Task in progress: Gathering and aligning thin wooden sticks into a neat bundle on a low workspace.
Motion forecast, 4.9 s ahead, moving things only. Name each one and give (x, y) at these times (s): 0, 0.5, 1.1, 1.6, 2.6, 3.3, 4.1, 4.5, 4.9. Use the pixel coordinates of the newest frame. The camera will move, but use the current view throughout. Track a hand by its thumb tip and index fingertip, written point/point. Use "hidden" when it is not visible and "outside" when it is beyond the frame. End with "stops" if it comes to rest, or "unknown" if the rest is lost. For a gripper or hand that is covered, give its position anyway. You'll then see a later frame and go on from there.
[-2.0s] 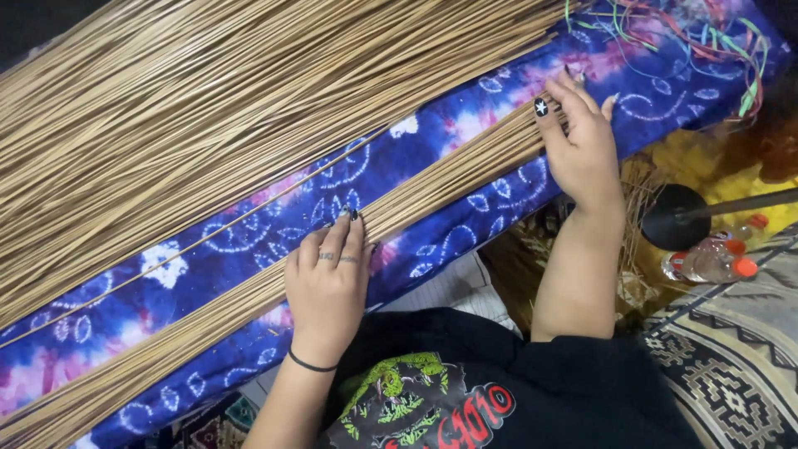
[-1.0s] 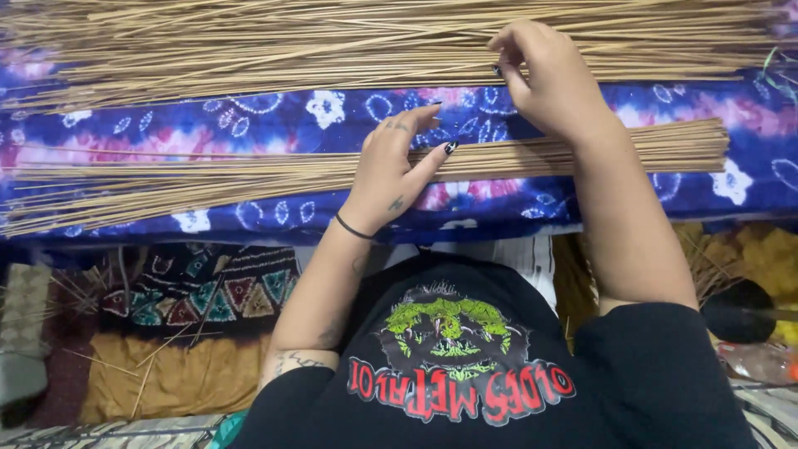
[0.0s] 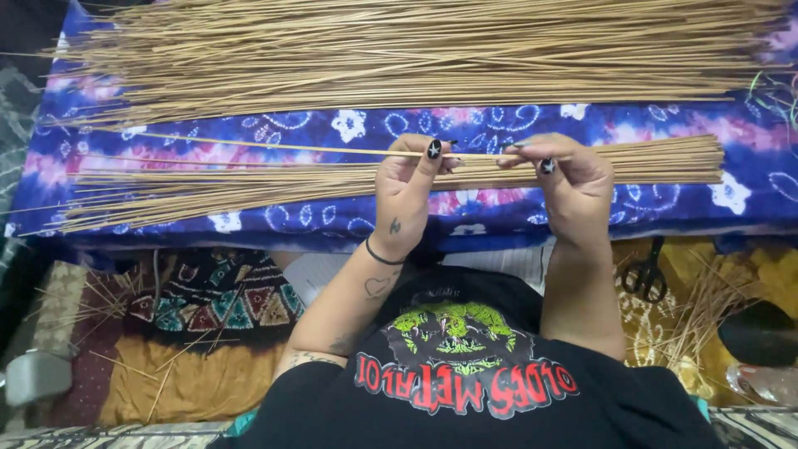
thin wooden stick: (305, 148) (319, 159) (323, 161) (305, 161) (334, 167) (368, 168) (441, 175) (470, 174) (513, 169)
left hand: (436, 149)/(451, 147) (421, 153)/(439, 142) (422, 153)/(433, 156) (443, 168)/(446, 164) (424, 162)/(424, 156) (427, 164)/(419, 165) (432, 172)/(438, 172) (425, 173)/(431, 169) (443, 178)/(452, 155)
right hand: (539, 158)/(526, 154) (601, 136)/(578, 134) (555, 150)/(554, 154) (508, 165)/(524, 163) (519, 157)/(539, 144) (505, 166)/(525, 161) (512, 172)/(527, 172) (531, 170)/(543, 173) (535, 163)/(551, 168)

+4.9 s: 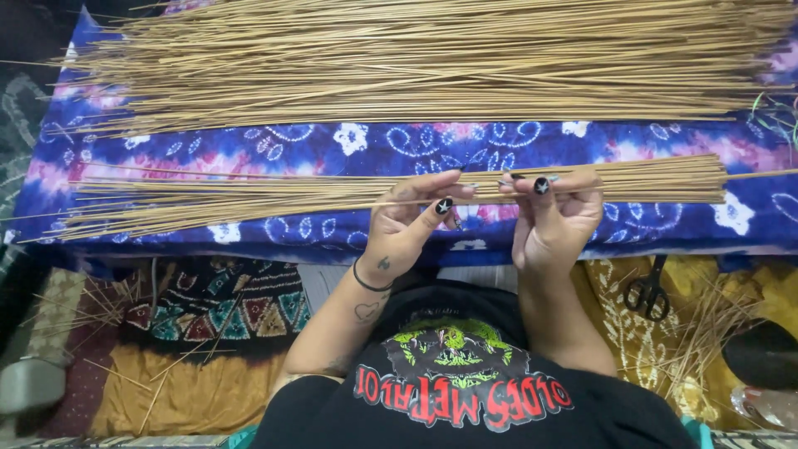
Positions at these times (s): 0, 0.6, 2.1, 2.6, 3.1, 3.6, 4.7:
thin wooden stick: (517, 191) (550, 188) (613, 202) (631, 208) (647, 187) (678, 192) (672, 202)
left hand: (448, 198)/(457, 175) (438, 193)/(440, 201) (434, 189)/(443, 188) (426, 184)/(435, 186) (393, 168)/(406, 169) (459, 199)/(457, 192) (459, 197)/(458, 197)
right hand: (539, 184)/(556, 190) (502, 189)/(530, 179) (506, 193)/(526, 187) (515, 186)/(532, 190) (550, 171)/(564, 167) (508, 184)/(532, 166) (489, 191)/(506, 194)

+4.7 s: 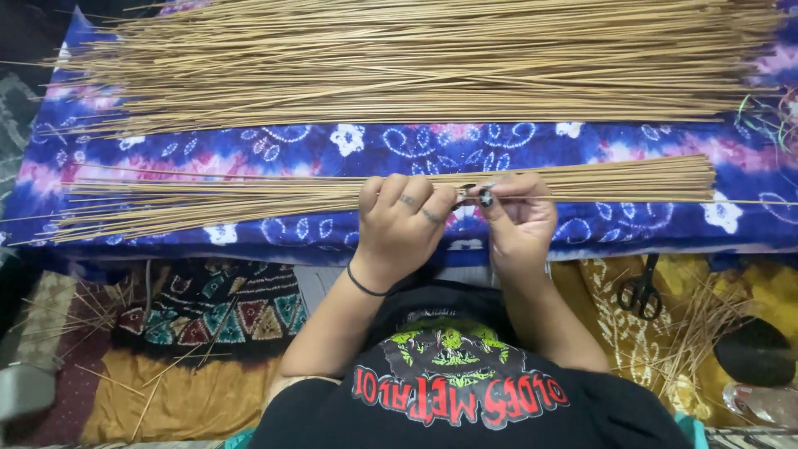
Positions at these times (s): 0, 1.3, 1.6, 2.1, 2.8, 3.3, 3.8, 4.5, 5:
thin wooden stick: (661, 201) (493, 184) (412, 167) (441, 181) (454, 192) hidden hidden hidden hidden
thin wooden stick: hidden hidden hidden hidden hidden hidden hidden (437, 99) (393, 97)
left hand: (452, 198)/(451, 198) (449, 194)/(442, 187) (417, 171)/(429, 162) (540, 183)/(547, 169) (539, 219)/(553, 181) (539, 209)/(553, 173) (454, 121)/(453, 98) (410, 95)/(408, 92) (357, 96)/(351, 89)
right hand: (482, 192)/(499, 194) (538, 173)/(550, 176) (654, 143)/(689, 144) (606, 172)/(614, 155) (747, 199)/(787, 187) (740, 187)/(766, 157) (550, 109)/(554, 107) (564, 102)/(569, 96) (587, 97)/(592, 91)

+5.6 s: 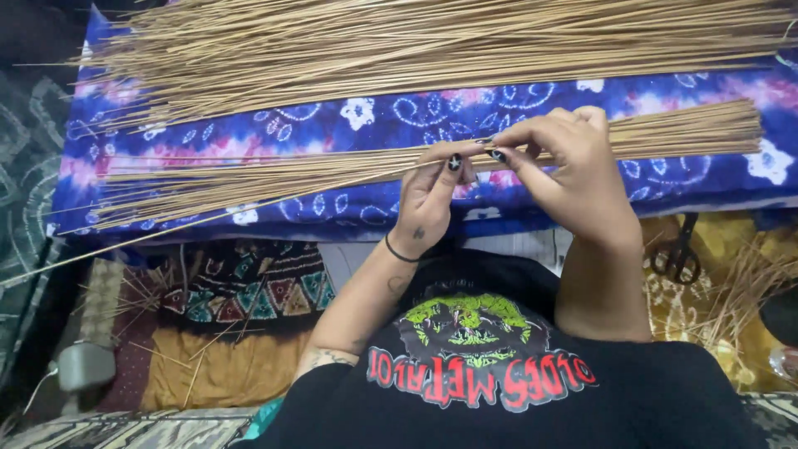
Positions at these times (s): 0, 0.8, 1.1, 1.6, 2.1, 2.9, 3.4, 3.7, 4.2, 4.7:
thin wooden stick: (293, 196) (312, 176) (326, 181) (333, 174) (325, 174) (350, 179) (368, 174) (380, 161) (394, 162) (410, 175)
left hand: (459, 163)/(479, 148) (381, 167)/(403, 158) (408, 181)/(398, 171) (394, 177)/(380, 149) (391, 170)/(371, 171) (429, 176)/(429, 168) (403, 171)/(423, 168) (396, 167)/(419, 161) (391, 167)/(403, 148) (419, 175)/(427, 170)
right hand: (506, 155)/(498, 144) (603, 158)/(584, 150) (602, 173)/(597, 157) (620, 148)/(618, 135) (593, 161)/(594, 155) (548, 172)/(565, 170) (543, 161)/(568, 159) (564, 155)/(583, 157) (575, 166)/(596, 157) (512, 177)/(532, 166)

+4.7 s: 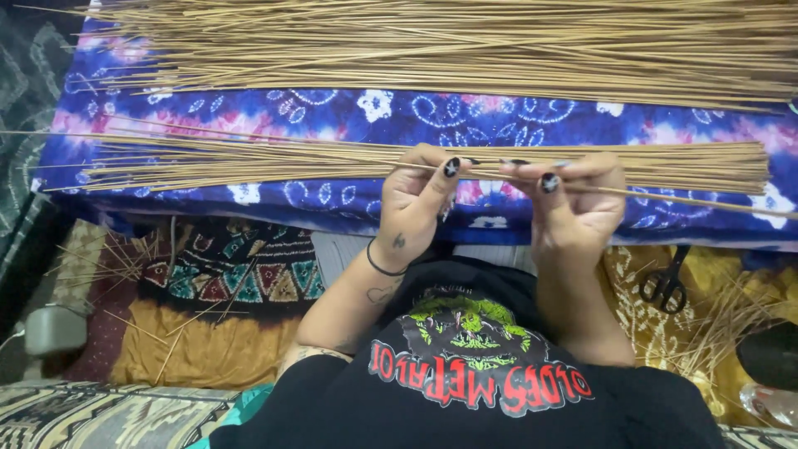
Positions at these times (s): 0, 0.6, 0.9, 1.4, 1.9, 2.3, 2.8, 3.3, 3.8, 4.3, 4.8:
thin wooden stick: (443, 170) (457, 170) (488, 181) (534, 179) (600, 176) (641, 174) (682, 182) (724, 186) (647, 167) (598, 177) (536, 172)
left hand: (452, 170)/(461, 166) (409, 160)/(418, 152) (441, 176)/(445, 170) (428, 168)/(447, 169) (445, 186)/(453, 184) (435, 179)/(447, 164) (420, 164)/(441, 166) (492, 203)/(496, 159) (466, 179)/(454, 178) (448, 172)/(442, 171) (485, 182)/(477, 167)
right hand: (545, 181)/(566, 172) (626, 168)/(632, 176) (571, 174)/(589, 179) (596, 169)/(609, 171) (554, 177)/(577, 175) (566, 168)/(587, 173) (581, 166)/(610, 163) (521, 168)/(543, 169) (569, 170)/(592, 176) (582, 162)/(586, 170) (563, 160)/(579, 168)

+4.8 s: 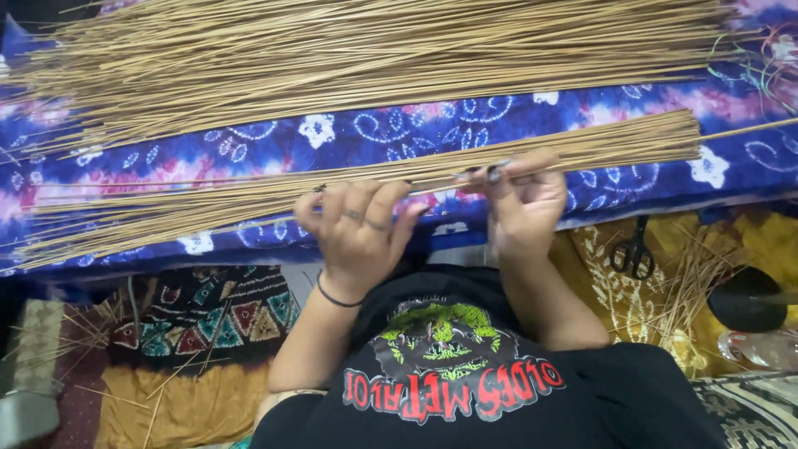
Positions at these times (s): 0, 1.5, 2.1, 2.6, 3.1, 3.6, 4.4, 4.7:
thin wooden stick: (468, 183) (447, 166) (451, 172) hidden hidden hidden hidden hidden
thin wooden stick: hidden hidden hidden hidden hidden (416, 84) (402, 143) (379, 178)
left hand: (418, 202)/(409, 187) (490, 168)/(494, 156) (528, 163)/(531, 143) (530, 168)/(559, 135) (544, 170)/(558, 124) (402, 85)/(393, 69) (390, 139)/(412, 113) (387, 178)/(396, 170)
right hand: (492, 167)/(510, 172) (644, 145)/(734, 110) outside/(769, 98) (775, 106)/(746, 95) (726, 119)/(748, 86) (486, 78)/(487, 70) (440, 139)/(433, 130) (485, 156)/(481, 153)

